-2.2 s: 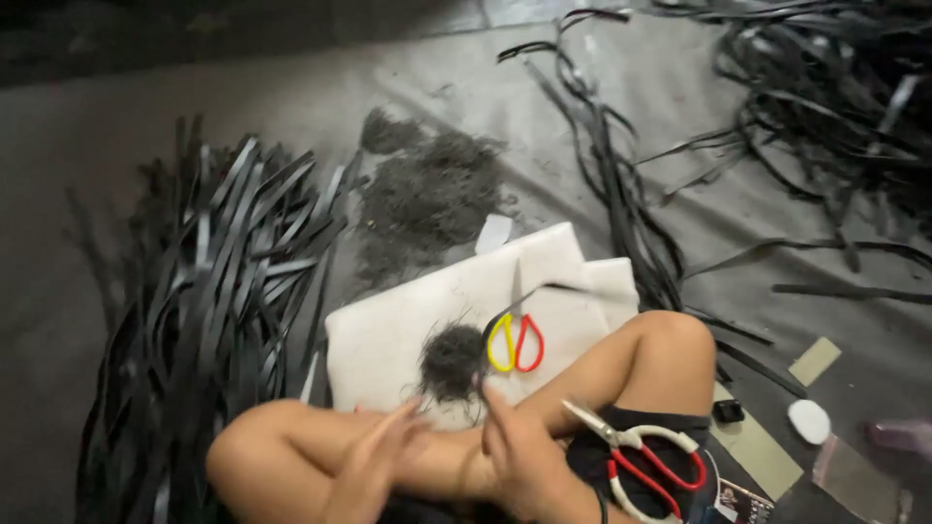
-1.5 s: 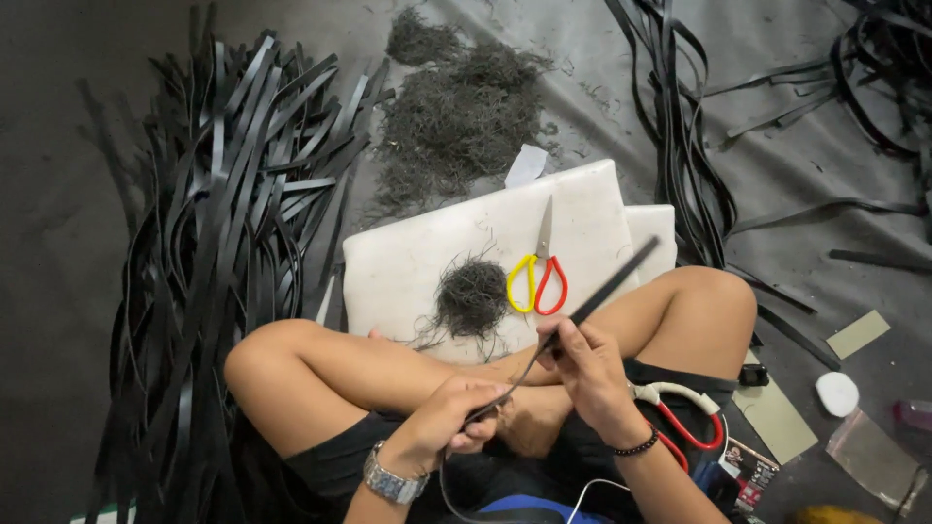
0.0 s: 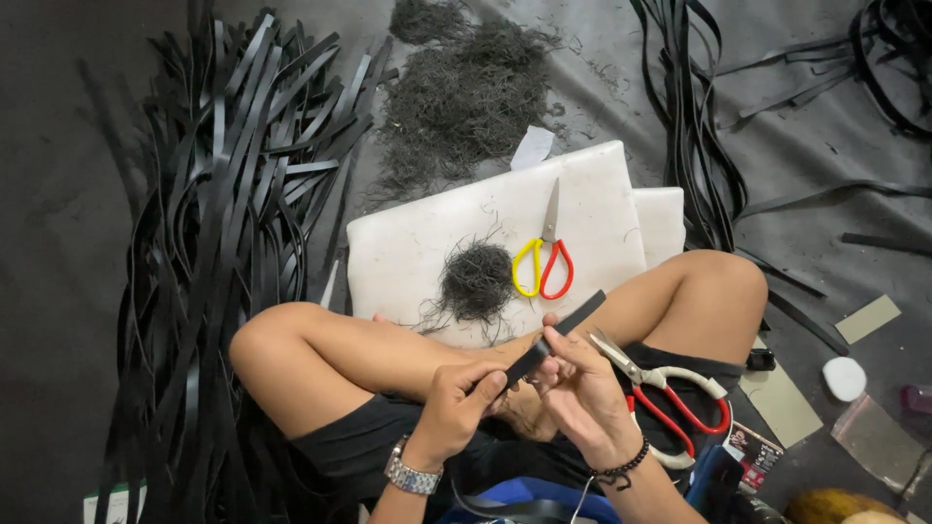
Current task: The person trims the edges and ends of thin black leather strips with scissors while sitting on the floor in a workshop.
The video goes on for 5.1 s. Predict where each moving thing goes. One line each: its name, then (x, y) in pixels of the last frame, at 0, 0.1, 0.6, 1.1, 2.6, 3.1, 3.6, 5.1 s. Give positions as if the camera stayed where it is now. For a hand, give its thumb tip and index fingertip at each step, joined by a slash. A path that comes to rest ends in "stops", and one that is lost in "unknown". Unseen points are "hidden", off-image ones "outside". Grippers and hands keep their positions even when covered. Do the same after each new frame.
black leather strip: (518, 370) (518, 370) (526, 372) (516, 374) (503, 403) (499, 397) (503, 403) (513, 359)
left hand: (504, 378)/(518, 382) (502, 378)/(517, 382) (514, 375)/(517, 371) (505, 385)/(515, 387) (495, 410)/(505, 413) (493, 406)/(501, 411) (491, 399)/(494, 432) (508, 392)/(522, 373)
right hand: (556, 334)/(544, 321) (554, 335)/(542, 322) (547, 349)/(538, 338) (522, 360)/(517, 374) (510, 391)/(499, 385) (512, 389)/(508, 377) (522, 373)/(526, 398) (537, 323)/(518, 315)

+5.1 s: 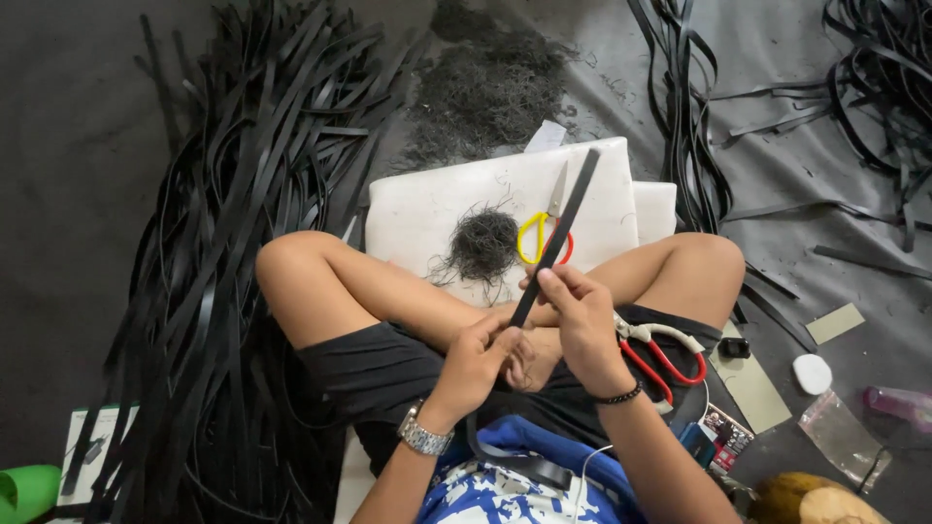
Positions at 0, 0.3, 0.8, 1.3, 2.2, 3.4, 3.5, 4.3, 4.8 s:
black leather strip: (523, 309) (523, 314) (538, 295) (521, 267) (440, 142) (438, 237) (439, 235) (431, 230) (430, 230)
red and white handled scissors: (650, 349) (650, 349) (650, 349) (650, 349) (650, 349) (650, 349) (650, 349) (598, 387) (547, 442)
left hand: (516, 333)/(529, 322) (507, 355)/(522, 372) (496, 372)/(506, 397) (422, 391)/(428, 415) (459, 194)/(475, 197) (470, 365)/(470, 331) (472, 376)/(469, 335) (456, 383)/(445, 344) (460, 385)/(450, 348)
right hand: (547, 277)/(530, 273) (591, 223)/(577, 219) (645, 126)/(633, 127) (668, 72)/(657, 73) (486, 189)/(489, 186) (501, 398)/(489, 390) (509, 402)/(498, 390) (583, 423)/(597, 359) (518, 442)/(522, 398)

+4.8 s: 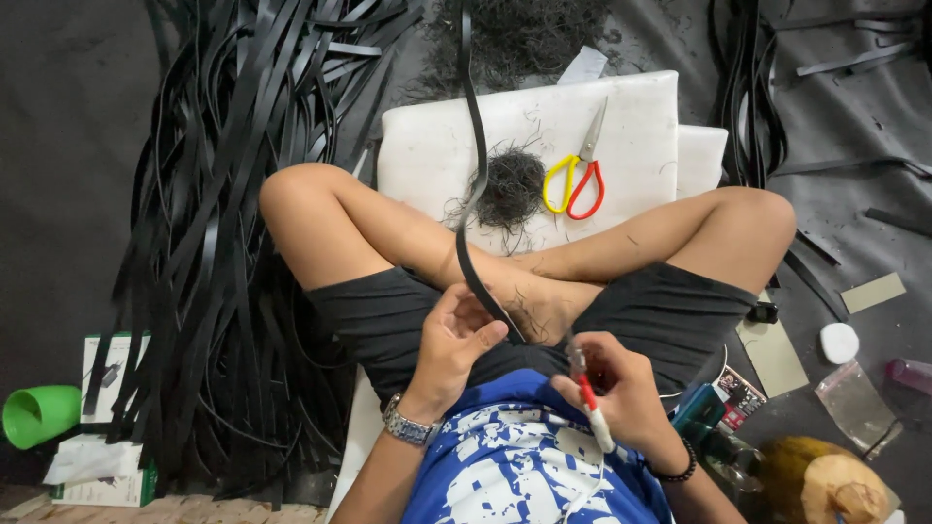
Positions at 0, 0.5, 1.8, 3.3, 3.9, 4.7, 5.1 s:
black leather strip: (482, 167) (474, 175) (489, 197) (484, 205) (496, 203) (503, 210) (482, 216)
red and white handled scissors: (587, 393) (565, 396) (588, 383) (574, 394) (575, 393) (605, 378) (606, 386)
left hand: (505, 333)/(495, 295) (510, 337)/(487, 284) (530, 353)/(509, 292) (520, 339)/(502, 289) (527, 345)/(510, 295) (543, 345)/(515, 290) (503, 308)/(493, 261)
right hand: (558, 390)/(565, 348) (536, 396)/(546, 355) (552, 372)/(550, 356) (546, 383)/(558, 366) (555, 373)/(567, 371) (568, 359)/(568, 363) (564, 379)/(571, 390)

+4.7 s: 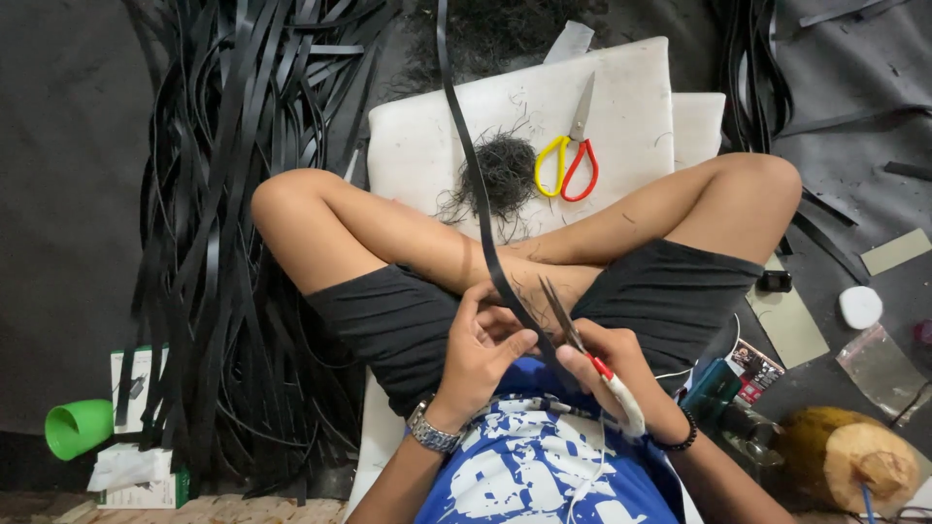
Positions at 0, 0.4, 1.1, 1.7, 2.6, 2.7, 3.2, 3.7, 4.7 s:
black leather strip: (482, 204) (461, 212) (467, 211) (476, 218) (469, 219) (462, 226) (453, 226) (452, 231) (471, 236)
red and white handled scissors: (597, 364) (598, 372) (569, 371) (568, 369) (592, 374) (609, 360) (570, 371) (568, 372) (565, 360)
left hand: (533, 336)/(502, 282) (489, 302)/(476, 256) (514, 322)/(492, 279) (520, 328)/(497, 282) (497, 291)/(483, 258) (494, 288)/(478, 255) (500, 296)/(479, 276) (498, 300)/(477, 276) (514, 312)/(491, 278)
right hand: (558, 348)/(559, 352) (555, 368)/(563, 379) (547, 359)/(563, 356) (546, 355)/(561, 350) (557, 363)/(568, 373) (564, 357)/(575, 374) (553, 365)/(559, 352) (552, 362)/(563, 358) (541, 344)/(565, 349)

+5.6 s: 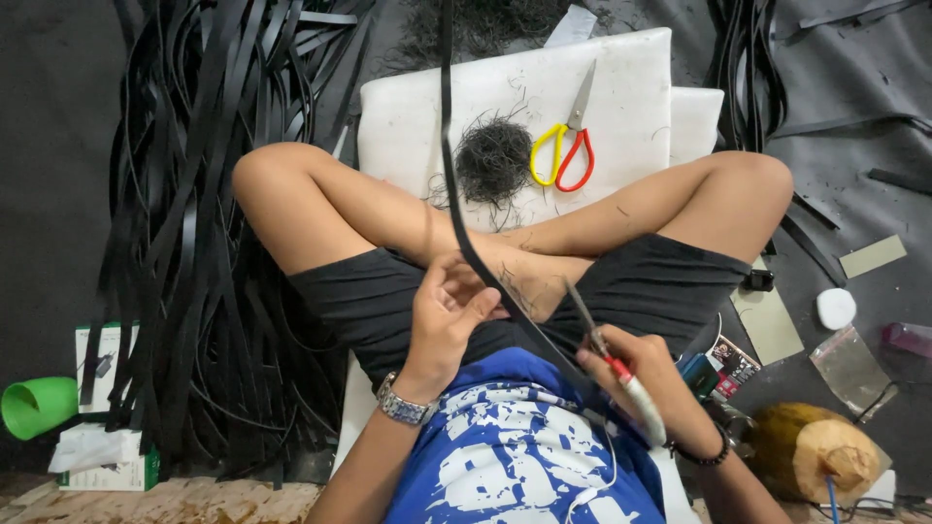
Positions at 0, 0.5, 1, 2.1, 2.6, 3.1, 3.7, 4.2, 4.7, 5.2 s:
black leather strip: (462, 236) (470, 235) (472, 235) (487, 244) (492, 246) (467, 245) (481, 244) (489, 247) (502, 252) (461, 253)
red and white handled scissors: (616, 367) (569, 372) (573, 375) (572, 370) (589, 367) (585, 362) (570, 367) (572, 366) (594, 361) (601, 366)
left hand: (496, 299)/(480, 255) (512, 310)/(492, 273) (513, 312)/(493, 275) (527, 327)/(509, 284) (525, 315)/(505, 278) (497, 288)/(477, 256) (521, 311)/(500, 281) (530, 318)/(510, 286) (531, 311)/(515, 283) (485, 283)/(474, 265)
right hand: (581, 358)/(581, 368) (546, 358)/(559, 352) (553, 357)/(561, 360) (553, 353)/(564, 351) (553, 350)/(558, 359) (566, 349)/(571, 336) (555, 356)/(561, 351) (558, 355)/(564, 350) (557, 349)/(562, 356) (570, 349)/(580, 336)

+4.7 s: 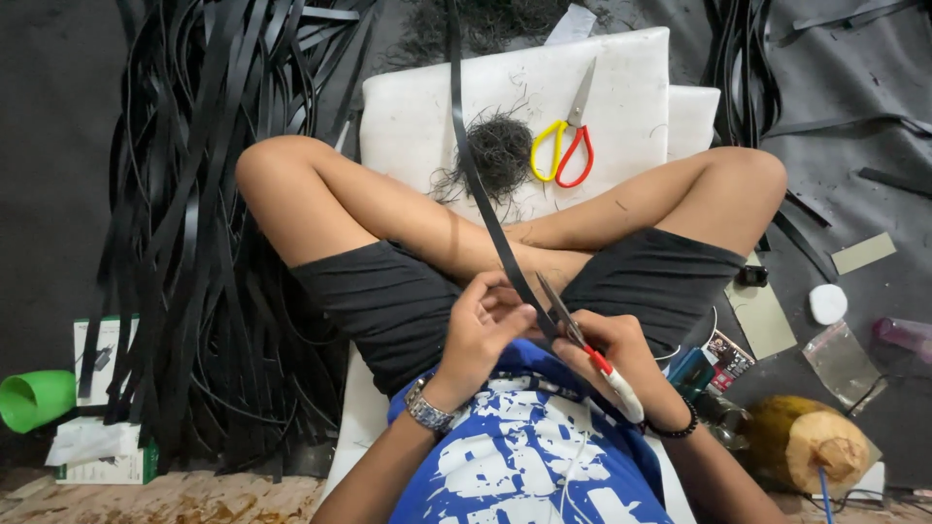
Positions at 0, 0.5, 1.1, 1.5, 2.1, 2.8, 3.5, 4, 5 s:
black leather strip: (502, 247) (461, 248) (482, 248) (488, 248) (494, 247) (485, 247) (488, 247) (488, 247) (502, 246)
red and white handled scissors: (594, 357) (600, 361) (575, 364) (573, 362) (593, 366) (571, 364) (569, 360) (569, 364) (594, 360)
left hand: (531, 307)/(515, 279) (485, 279)/(474, 261) (519, 304)/(505, 279) (528, 313)/(510, 275) (521, 303)/(508, 266) (510, 291)/(495, 265) (517, 302)/(502, 271) (518, 307)/(500, 273) (526, 313)/(515, 276)
right hand: (557, 344)/(562, 351) (570, 345)/(580, 331) (557, 353)/(562, 343) (555, 348)/(566, 347) (561, 347)/(567, 359) (553, 353)/(559, 341) (552, 351)/(563, 345) (552, 350)/(562, 350) (558, 338)/(564, 355)

